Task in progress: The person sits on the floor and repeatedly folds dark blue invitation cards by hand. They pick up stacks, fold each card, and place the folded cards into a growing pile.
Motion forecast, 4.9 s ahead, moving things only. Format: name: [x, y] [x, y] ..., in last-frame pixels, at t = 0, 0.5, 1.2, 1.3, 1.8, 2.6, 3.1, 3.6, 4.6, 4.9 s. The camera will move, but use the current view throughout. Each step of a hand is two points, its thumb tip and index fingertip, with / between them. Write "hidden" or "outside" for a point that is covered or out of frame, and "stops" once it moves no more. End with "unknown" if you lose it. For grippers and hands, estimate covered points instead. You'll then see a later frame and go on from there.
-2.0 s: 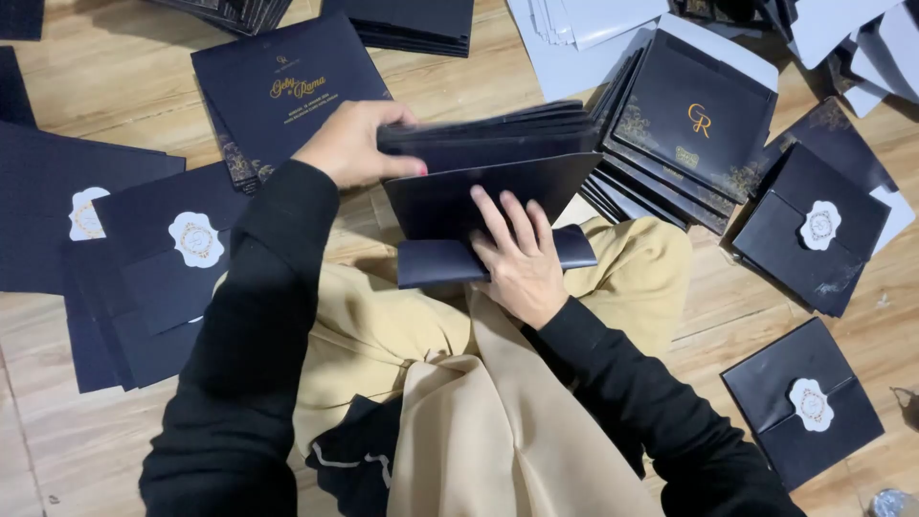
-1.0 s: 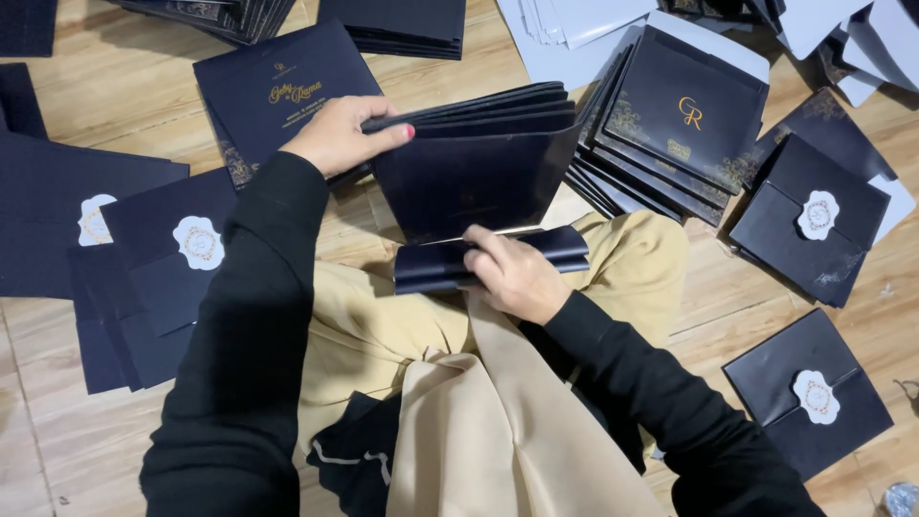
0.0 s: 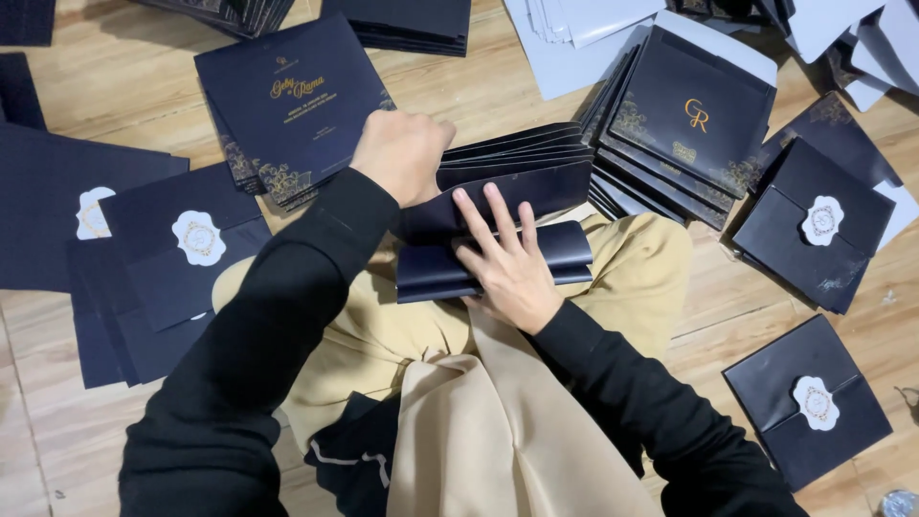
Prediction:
stack of navy invitation envelopes with gold lettering: [494, 208] [491, 187] [486, 212] [486, 208] [483, 185] [481, 194] [479, 194] [477, 194] [476, 212] [475, 197]
left hand: [443, 188]/[436, 147] [450, 162]/[426, 107] [441, 194]/[444, 174] [440, 177]/[445, 153] [442, 117]/[432, 133] [444, 110]/[390, 134] [437, 104]/[396, 127] [433, 132]/[436, 147] [426, 106]/[398, 133] [426, 142]/[436, 151]
right hand: [471, 289]/[459, 245] [474, 284]/[462, 237] [469, 285]/[463, 245] [467, 282]/[464, 245] [459, 274]/[460, 227] [456, 274]/[463, 236] [457, 275]/[460, 227] [456, 272]/[450, 169] [448, 270]/[452, 210] [451, 259]/[444, 193]

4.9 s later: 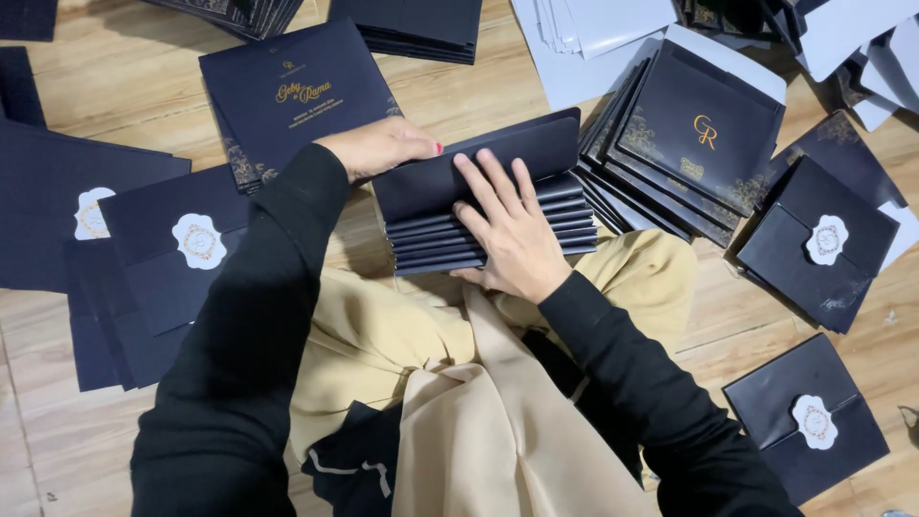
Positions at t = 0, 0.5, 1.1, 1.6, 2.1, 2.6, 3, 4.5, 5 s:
stack of navy invitation envelopes with gold lettering: [485, 208] [487, 227] [486, 205] [482, 213] [506, 218] [505, 225] [446, 200] [315, 105] [313, 102]
left hand: [437, 151]/[446, 160] [418, 109]/[424, 116] [433, 142]/[449, 144] [439, 258]/[394, 169] [446, 255]/[412, 187] [443, 259]/[416, 200] [387, 189]/[323, 177] [178, 65]/[206, 122] [220, 105]/[239, 128]
right hand: [460, 271]/[457, 205] [458, 282]/[455, 202] [461, 264]/[451, 173] [540, 242]/[535, 157] [553, 243]/[555, 164] [543, 247]/[576, 170] [473, 114]/[500, 70] [313, 113]/[323, 175] [414, 65]/[422, 73]

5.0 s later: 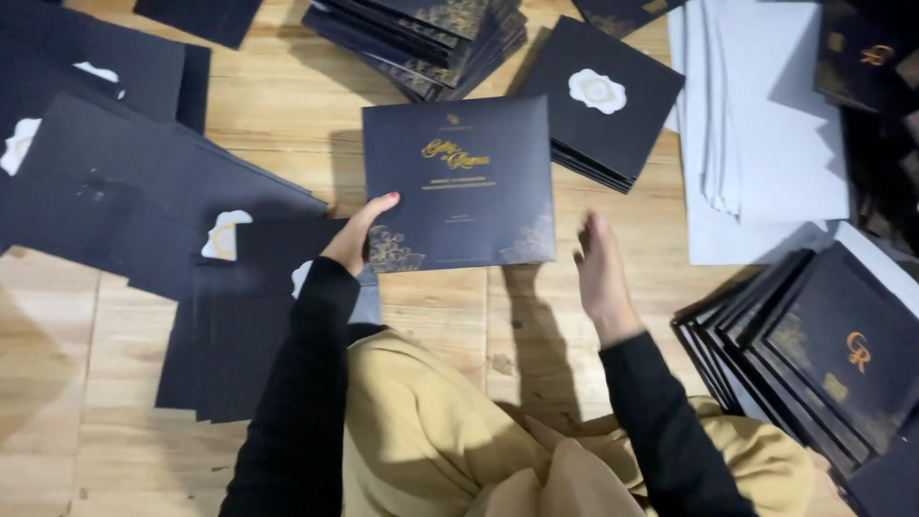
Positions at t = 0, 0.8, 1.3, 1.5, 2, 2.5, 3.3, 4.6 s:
stack of navy invitation envelopes with gold lettering: [459, 182] [417, 168] stops
stack of navy envelopes with gold GR monogram: [826, 359] [826, 359] [853, 347] [851, 343] [853, 329] [902, 335] [686, 345] [642, 307]
left hand: [393, 187]/[389, 196] [505, 200]/[490, 155] [858, 281]/[766, 271] [852, 297]/[755, 272] [855, 305]/[754, 272] [804, 294]/[809, 212] [689, 399]/[650, 322] [593, 380]/[565, 332]
right hand: [604, 220]/[593, 211] [894, 334]/[897, 321] outside/[867, 391] [912, 379]/[864, 382] [913, 359]/[853, 367] [831, 423]/[877, 399] [606, 412]/[619, 404] [735, 335]/[738, 264]

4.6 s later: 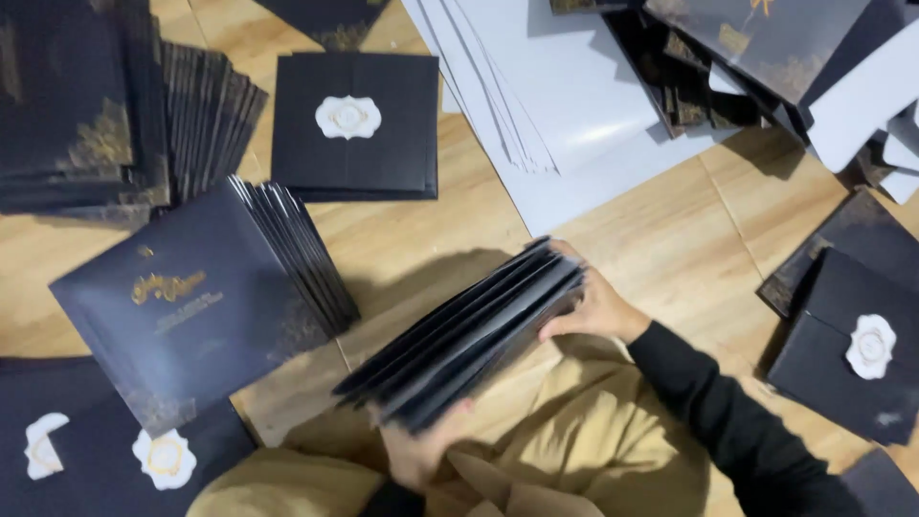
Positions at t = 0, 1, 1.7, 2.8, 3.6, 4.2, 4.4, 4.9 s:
stack of navy envelopes with gold GR monogram: [467, 337] [528, 455] [538, 455] [530, 437] [533, 456] [525, 436] [525, 445] [529, 433]
left hand: [470, 420]/[420, 387] [453, 459]/[431, 363] [480, 400]/[463, 361] [463, 378]/[458, 342] [457, 355]/[447, 327] [447, 358]/[421, 368] [455, 384]/[447, 353] [447, 360]/[442, 305]
right hand: [543, 342]/[530, 257] [594, 421]/[649, 328] [509, 467]/[525, 410] [507, 453]/[526, 418] outside/[546, 500] [503, 452]/[515, 404] [493, 466]/[516, 414] [532, 468]/[516, 424]

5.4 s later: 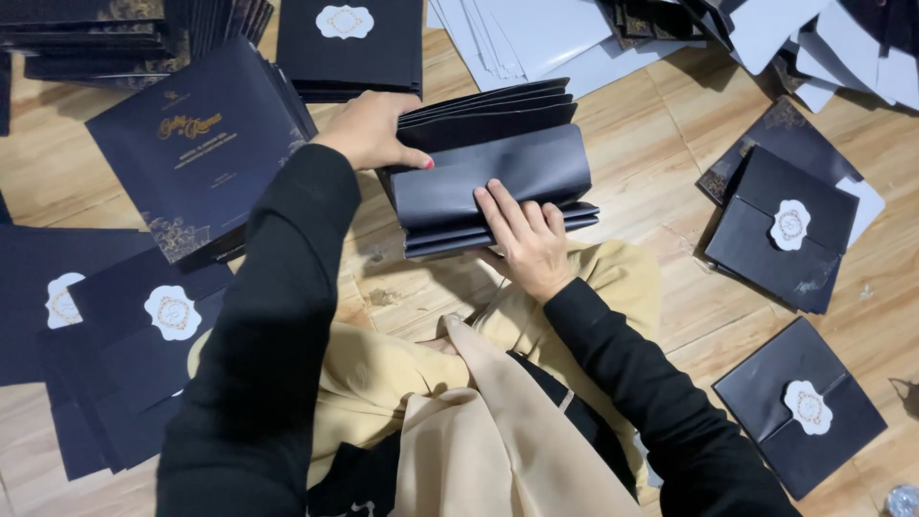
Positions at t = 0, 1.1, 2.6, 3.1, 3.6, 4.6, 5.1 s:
stack of navy envelopes with gold GR monogram: [491, 169] [494, 179] [495, 183] [495, 190] [488, 191] stops
left hand: [436, 170]/[419, 100] [446, 124]/[427, 120] [422, 184]/[427, 122] [401, 214]/[437, 143] [418, 165]/[429, 128] [420, 149]/[416, 156] [413, 111]/[399, 122]
right hand: [464, 258]/[482, 190] [473, 255]/[483, 206] [486, 270]/[470, 202] [480, 265]/[465, 193] [496, 288]/[497, 256] [485, 270]/[478, 165] [491, 289]/[486, 219]

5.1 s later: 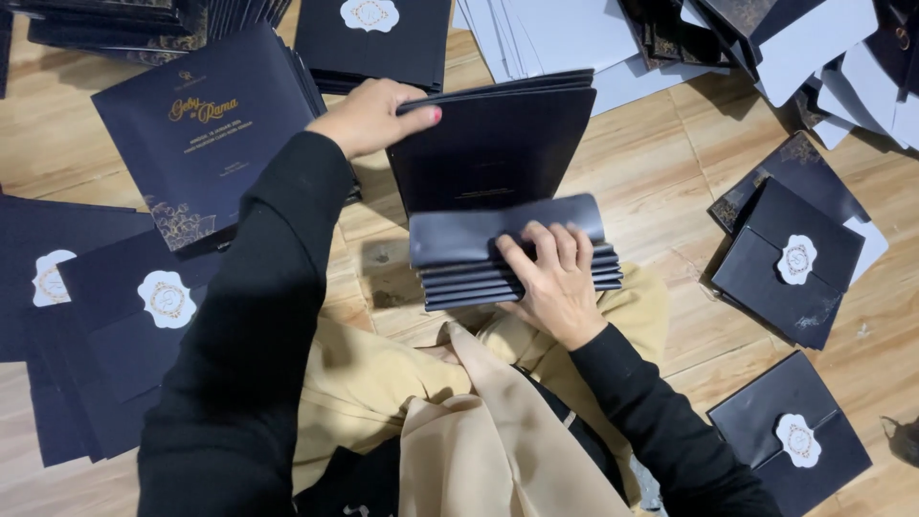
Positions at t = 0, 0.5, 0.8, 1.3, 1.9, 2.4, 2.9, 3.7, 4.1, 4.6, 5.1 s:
left hand: [438, 115]/[422, 125] [440, 153]/[434, 157] [435, 158]/[442, 154] [438, 144]/[445, 151] [427, 107]/[435, 129] [429, 134]/[436, 142] [431, 156]/[439, 161] [438, 148]/[438, 153] [396, 179]/[416, 133] [451, 258]/[412, 169] [451, 251]/[431, 181]
right hand: [500, 302]/[503, 233] [494, 268]/[492, 216] [500, 284]/[493, 232] [495, 277]/[498, 210] [498, 297]/[493, 217] [485, 267]/[485, 195] [485, 270]/[485, 199] [494, 278]/[488, 204] [482, 262]/[483, 172] [560, 231]/[555, 145] [560, 235]/[577, 150]

